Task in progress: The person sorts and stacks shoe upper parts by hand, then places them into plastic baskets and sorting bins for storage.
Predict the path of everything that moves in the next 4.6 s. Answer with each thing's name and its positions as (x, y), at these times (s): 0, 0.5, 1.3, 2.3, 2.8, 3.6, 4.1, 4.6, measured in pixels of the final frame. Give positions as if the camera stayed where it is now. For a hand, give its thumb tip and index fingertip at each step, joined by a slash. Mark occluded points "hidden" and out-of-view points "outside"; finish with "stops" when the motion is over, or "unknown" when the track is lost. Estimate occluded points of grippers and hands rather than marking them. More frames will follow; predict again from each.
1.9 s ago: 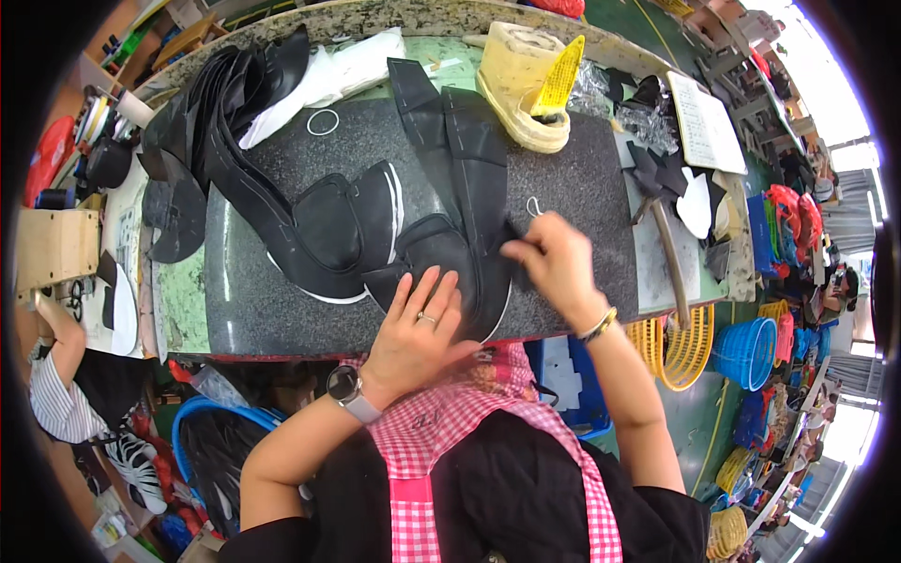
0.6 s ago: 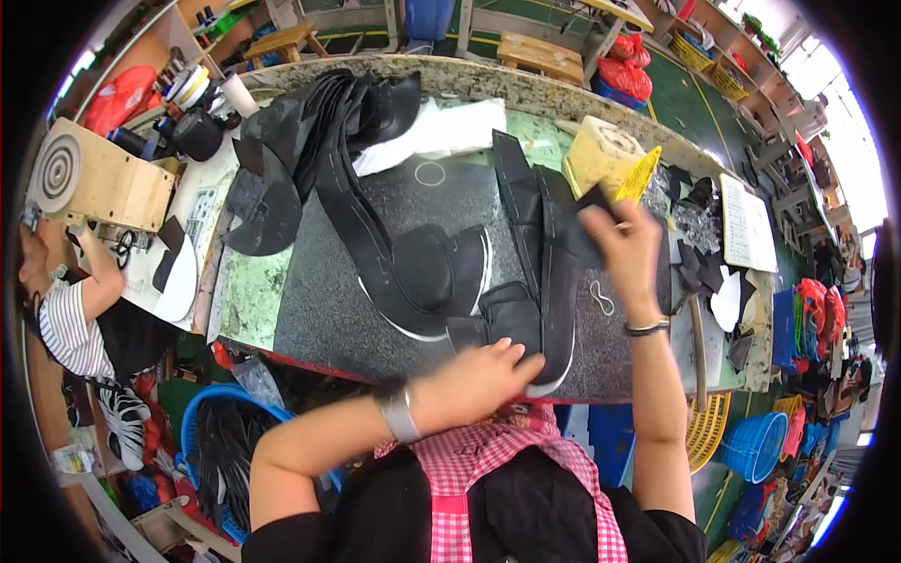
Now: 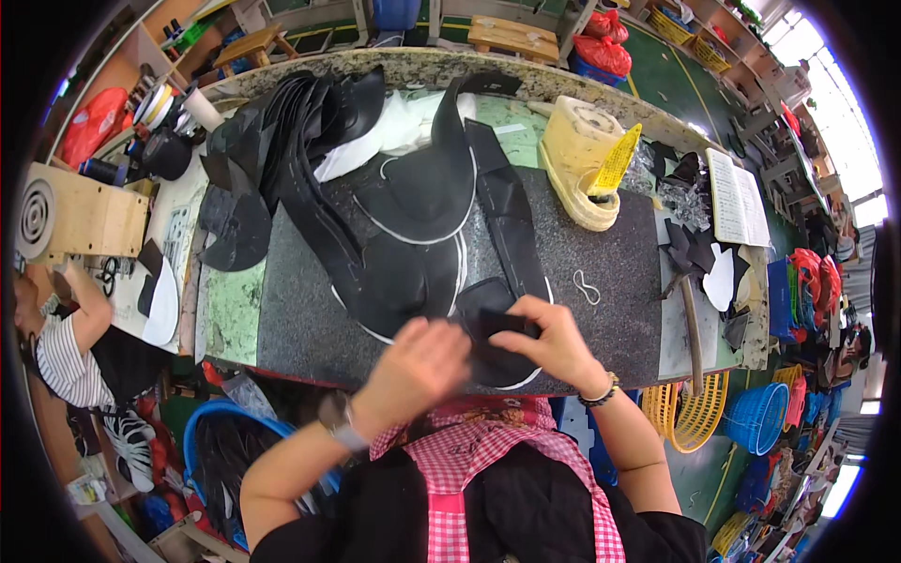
small black patch: (503, 331) (524, 263) (513, 227) (421, 283) (374, 313) (437, 275) (489, 238) (477, 294)
black curved shoe upper: (510, 303) (520, 322) (504, 336) stops
black curved shoe upper: (387, 289) (387, 289) (387, 289) (368, 276) (358, 271) (370, 273) (369, 277) (399, 4)
left hand: (460, 368)/(462, 338) (504, 359)/(507, 326) (473, 341)/(471, 306) (435, 346)/(427, 304) (428, 350)/(412, 320) (436, 346)/(412, 300) (418, 340)/(405, 301) (347, 48)/(367, 6)
right hand: (497, 339)/(510, 324) (517, 259)/(540, 256) (500, 232)/(522, 230) (327, 247)/(337, 228) (359, 295)/(371, 272) (437, 291)/(455, 273) (481, 237)/(506, 234) (469, 295)/(480, 289)

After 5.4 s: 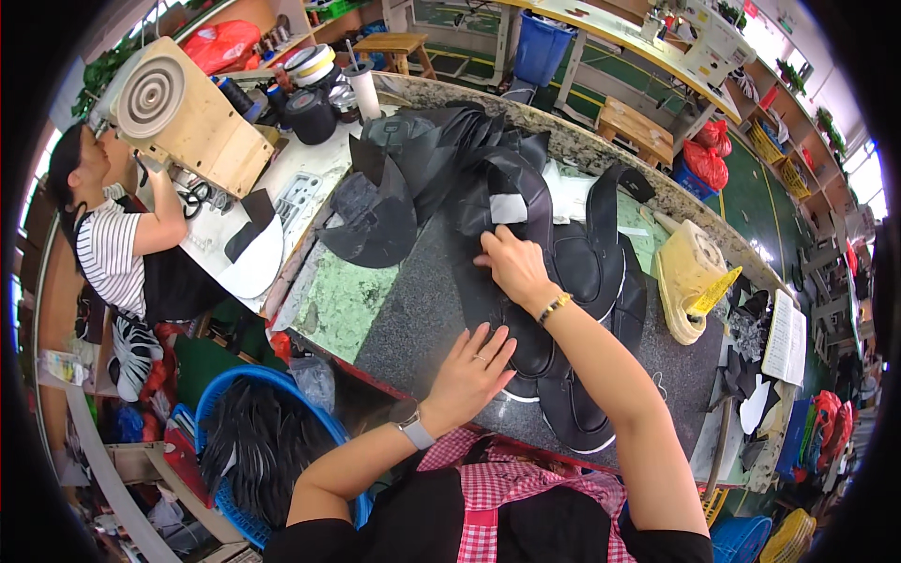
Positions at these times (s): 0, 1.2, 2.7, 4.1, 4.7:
small black patch: hidden (456, 227) (662, 391) hidden hidden
black curved shoe upper: (594, 260) (594, 260) (594, 260) hidden (568, 257)
black curved shoe upper: (580, 408) (580, 408) (600, 405) (606, 227) hidden
small bunch of black shoe uppers: (500, 317) (506, 349) (444, 262) (347, 239) (408, 235)
left hand: (506, 374)/(511, 343) (487, 334)/(481, 296) (420, 203)/(439, 192) (280, 281)/(308, 192) (398, 266)/(376, 175)
right hand: (478, 264)/(491, 256) (459, 241)/(472, 226) (633, 390)/(640, 388) (622, 203)/(597, 185) (596, 224)/(612, 219)

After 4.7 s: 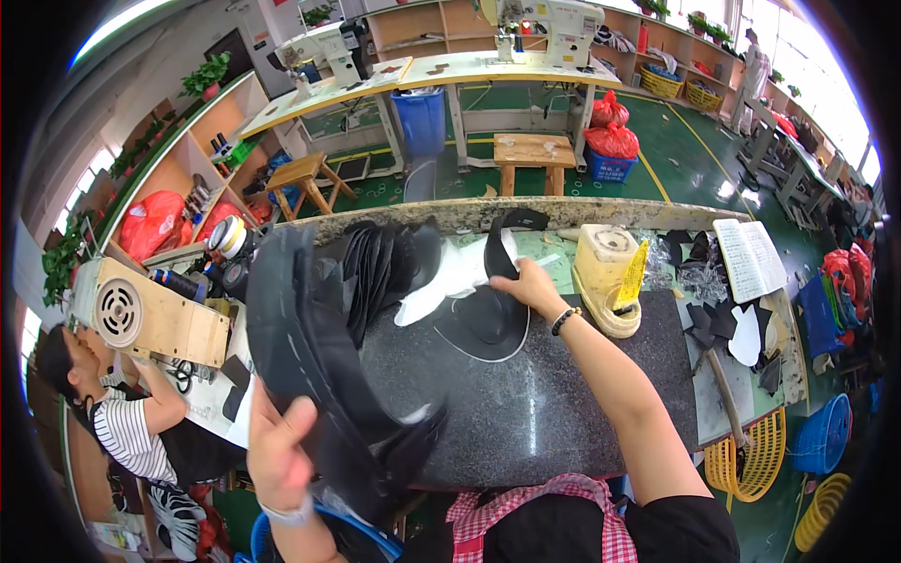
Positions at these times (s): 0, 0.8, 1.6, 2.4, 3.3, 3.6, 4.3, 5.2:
small black patch: hidden (633, 396) (617, 363) (637, 376) stops
black curved shoe upper: (490, 312) (532, 434) (535, 431) (490, 411) hidden hidden hidden hidden
small bunch of black shoe uppers: (321, 373) (381, 405) (381, 405) (382, 389) (204, 414) (214, 395) (226, 479) (317, 554)
white and black toe piece: (237, 391) (237, 391) (237, 391) (237, 391) hidden hidden (217, 426) (225, 424)
left hand: (314, 400)/(285, 339) (544, 418)/(551, 360) (551, 404)/(530, 337) (345, 338)/(343, 338) (186, 423)/(163, 395) (174, 403)/(186, 379) (220, 419)/(212, 411) (220, 420)/(213, 415)
right hand: (500, 273)/(517, 259) (622, 403)/(636, 389) (611, 368)/(624, 362) (484, 311)/(469, 303) (230, 469)/(204, 400) (224, 437)/(203, 382) (228, 496)/(220, 464) (348, 558)/(347, 536)

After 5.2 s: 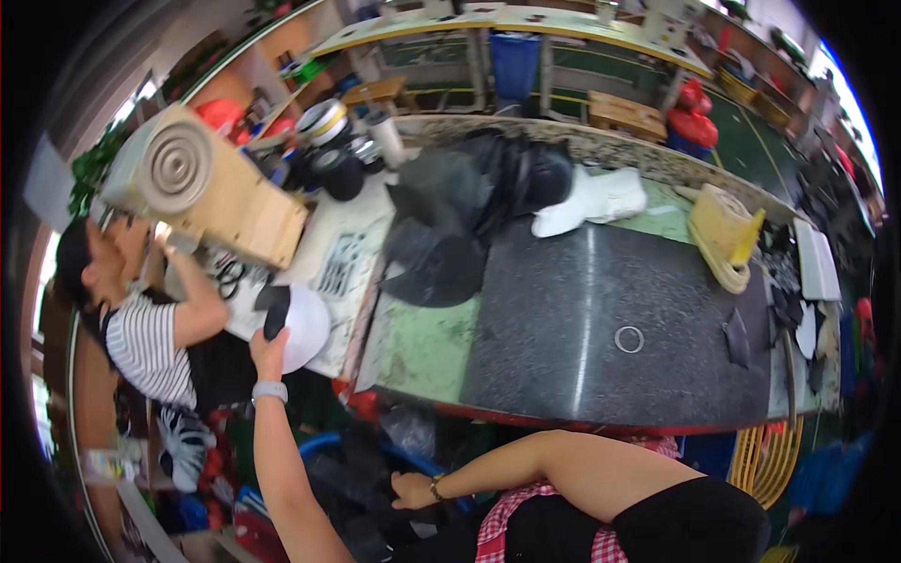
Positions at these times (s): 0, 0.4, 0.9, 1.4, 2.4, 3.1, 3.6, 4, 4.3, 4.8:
small bunch of black shoe uppers: (359, 493) (370, 488) (383, 482) (401, 474) (424, 399) (462, 233) stops
large stack of black shoe uppers: (386, 507) (386, 507) (386, 507) (386, 507) (386, 507) (386, 507) (355, 521) (356, 524) (348, 527) (598, 290)
white and black toe piece: (293, 324) (361, 314) (361, 314) (361, 314) hidden hidden hidden hidden hidden hidden
left hand: (283, 320)/(273, 314) (452, 294)/(450, 256) (352, 420)/(332, 401) (402, 477)/(359, 481) (354, 492)/(299, 476) (356, 492)/(311, 480) (433, 498)/(450, 480) (435, 505)/(444, 490) (460, 515)/(460, 502) (550, 442)/(527, 414)
right hand: (398, 501)/(400, 474) (396, 471)/(396, 459) (430, 471)/(431, 459) (423, 459)/(433, 446) (422, 415)/(398, 371) (439, 331)/(409, 293) (386, 468)/(332, 464) (394, 474)/(356, 473) (440, 491)/(389, 487) (659, 397)/(671, 325)

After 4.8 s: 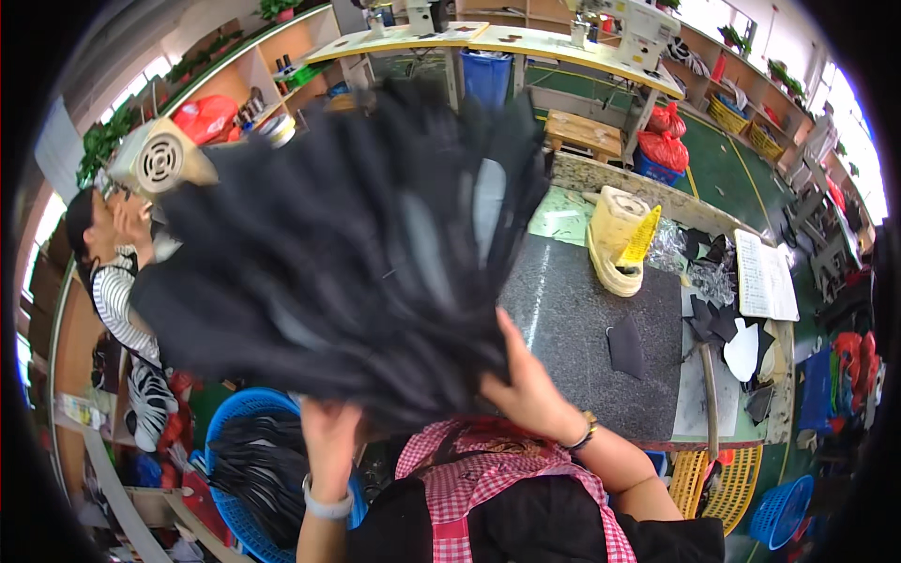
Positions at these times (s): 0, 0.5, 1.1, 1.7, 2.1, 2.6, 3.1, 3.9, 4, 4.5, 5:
small bunch of black shoe uppers: (352, 231) (352, 231) (352, 231) (352, 231) (354, 213) (319, 199) (209, 421) hidden hidden hidden hidden
large stack of black shoe uppers: (359, 260) (499, 259) (492, 251) (491, 256) (485, 253) (481, 262) (489, 269) (486, 256) (485, 248) (481, 202) (495, 232)
left hand: (359, 401)/(343, 372) (403, 281)/(394, 285) (413, 250)/(396, 251) (450, 279)/(413, 248) (374, 199)/(335, 187) (305, 190)/(282, 165) (196, 466)/(162, 415) (379, 291)/(381, 290) (394, 270)/(400, 276) (388, 280)/(381, 280) (404, 322)/(376, 302)
right hand: (483, 384)/(501, 313) (572, 292)/(601, 262) (452, 284)/(492, 220) (553, 296)/(595, 229) (571, 286)/(601, 226) (587, 276)/(605, 221) (600, 210)/(593, 172) (568, 274)/(586, 236) (527, 261)/(545, 228) (457, 306)/(473, 240) (544, 315)/(589, 258)

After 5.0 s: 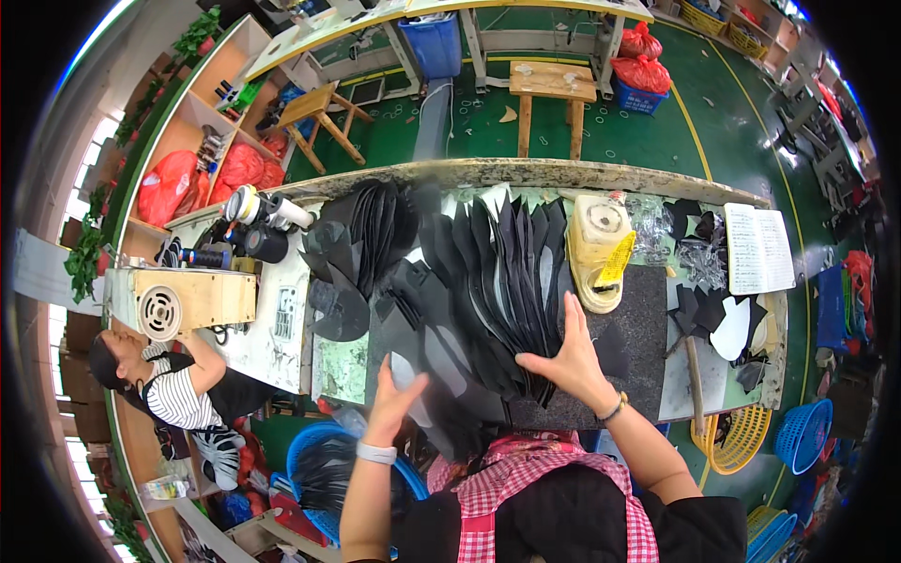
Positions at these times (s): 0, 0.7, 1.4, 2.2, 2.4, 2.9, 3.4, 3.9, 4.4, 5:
large stack of black shoe uppers: (472, 310) (459, 328) (477, 331) (491, 317) stops
bunch of white lining pieces: (479, 204) (479, 204) (479, 204) (471, 228) (473, 221) (486, 224) (515, 204) (636, 148) (584, 354) (552, 433)
left hand: (420, 377)/(393, 353) (409, 378)/(397, 344) (409, 338)/(414, 329) (420, 270)/(422, 268) (432, 272)/(432, 267) (438, 253)/(445, 244) (448, 251)/(459, 239) (445, 171)/(442, 167) (487, 350)/(540, 304) (526, 470)/(541, 417)
right hand: (530, 356)/(566, 297) (524, 394)/(536, 345) (522, 365)/(555, 308) (447, 242)/(472, 231) (445, 243)/(463, 226) (511, 227)/(485, 209) (537, 224)/(530, 202) (618, 204)/(613, 156) (541, 407)/(549, 324) (574, 444)/(554, 430)

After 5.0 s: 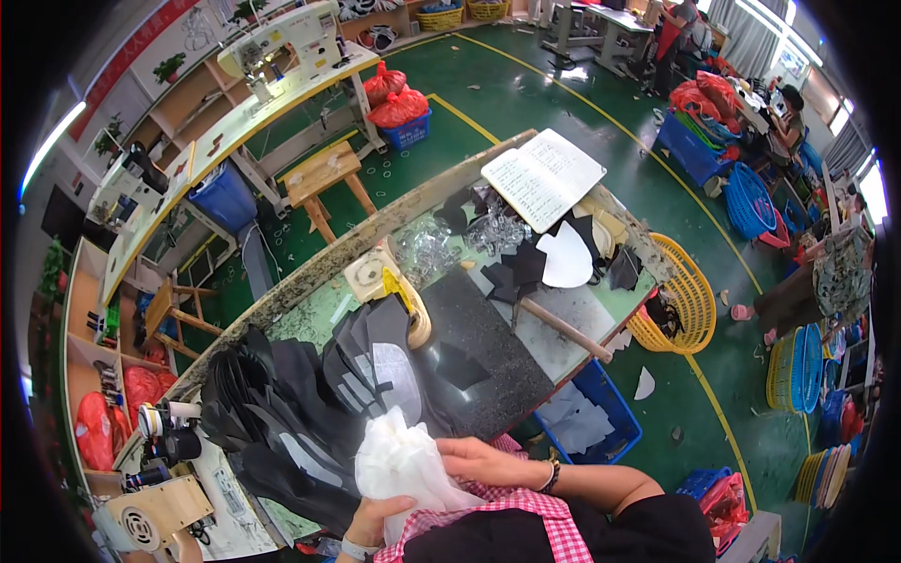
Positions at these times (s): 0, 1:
bunch of white lining pieces: (401, 467) (530, 450)
left hand: (409, 506)/(405, 458) (521, 457)/(532, 431)
right hand: (434, 464)/(417, 463) (541, 508)/(538, 477)

